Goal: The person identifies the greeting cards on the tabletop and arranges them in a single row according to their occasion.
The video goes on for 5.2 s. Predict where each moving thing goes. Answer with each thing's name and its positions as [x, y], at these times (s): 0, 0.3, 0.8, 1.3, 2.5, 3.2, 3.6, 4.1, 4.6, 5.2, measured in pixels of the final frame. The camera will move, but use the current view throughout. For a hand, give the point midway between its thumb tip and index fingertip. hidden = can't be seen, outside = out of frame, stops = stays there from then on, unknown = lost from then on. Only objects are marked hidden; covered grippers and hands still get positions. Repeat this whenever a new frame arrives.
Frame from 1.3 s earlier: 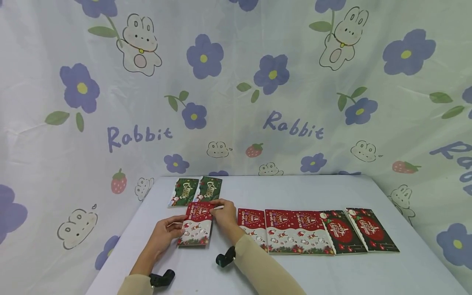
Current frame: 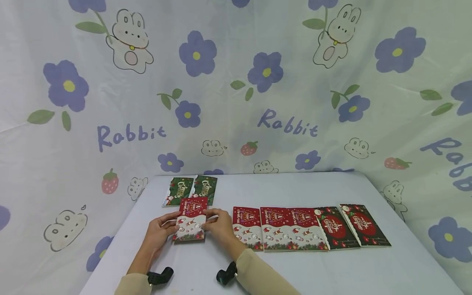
red and white Christmas card: [192, 219] [193, 218] [200, 210] [210, 200] [225, 189] stops
left hand: [170, 221] [172, 220] [179, 211] [189, 203] [206, 193] [208, 194] [209, 196] stops
right hand: [193, 222] [196, 222] [203, 214] [212, 204] [228, 192] stops

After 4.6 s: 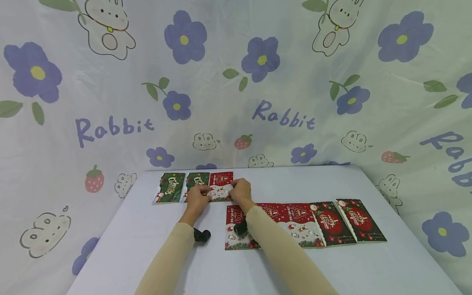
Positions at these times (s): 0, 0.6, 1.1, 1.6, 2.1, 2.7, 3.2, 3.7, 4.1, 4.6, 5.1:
left hand: [202, 194] [202, 195] [202, 195] [202, 195] [202, 193] [202, 187] [216, 199] [222, 204] [223, 206] stops
right hand: [223, 190] [222, 190] [222, 190] [223, 190] [220, 189] [226, 182] [237, 191] [246, 200] [246, 203] stops

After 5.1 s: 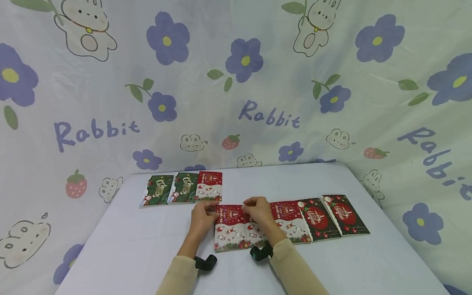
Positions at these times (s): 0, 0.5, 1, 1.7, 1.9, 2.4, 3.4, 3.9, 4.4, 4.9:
red and white Christmas card: [231, 226] [231, 226] [231, 225] [238, 212] [240, 210] [242, 210] [232, 201] stops
left hand: [210, 210] [210, 209] [210, 208] [216, 202] [220, 206] [223, 210] [213, 204] [209, 202] stops
right hand: [235, 206] [233, 207] [234, 205] [244, 194] [247, 193] [249, 192] [237, 198] [232, 202] stops

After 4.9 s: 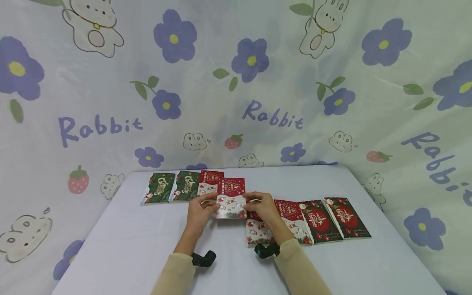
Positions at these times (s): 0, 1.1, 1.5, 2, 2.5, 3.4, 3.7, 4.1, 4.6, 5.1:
red and white Christmas card: [232, 198] [236, 181] [236, 183] stops
left hand: [211, 201] [217, 183] [218, 186] stops
right hand: [235, 202] [239, 184] [238, 185] [239, 187] stops

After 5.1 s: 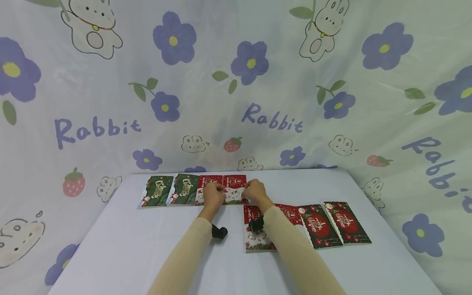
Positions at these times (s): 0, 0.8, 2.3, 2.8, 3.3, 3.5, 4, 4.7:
left hand: [216, 192] [226, 195] [238, 214] [239, 215] [237, 214] [237, 213] [237, 213] [240, 207]
right hand: [236, 192] [247, 187] [262, 211] [262, 211] [261, 210] [260, 210] [261, 208] [264, 200]

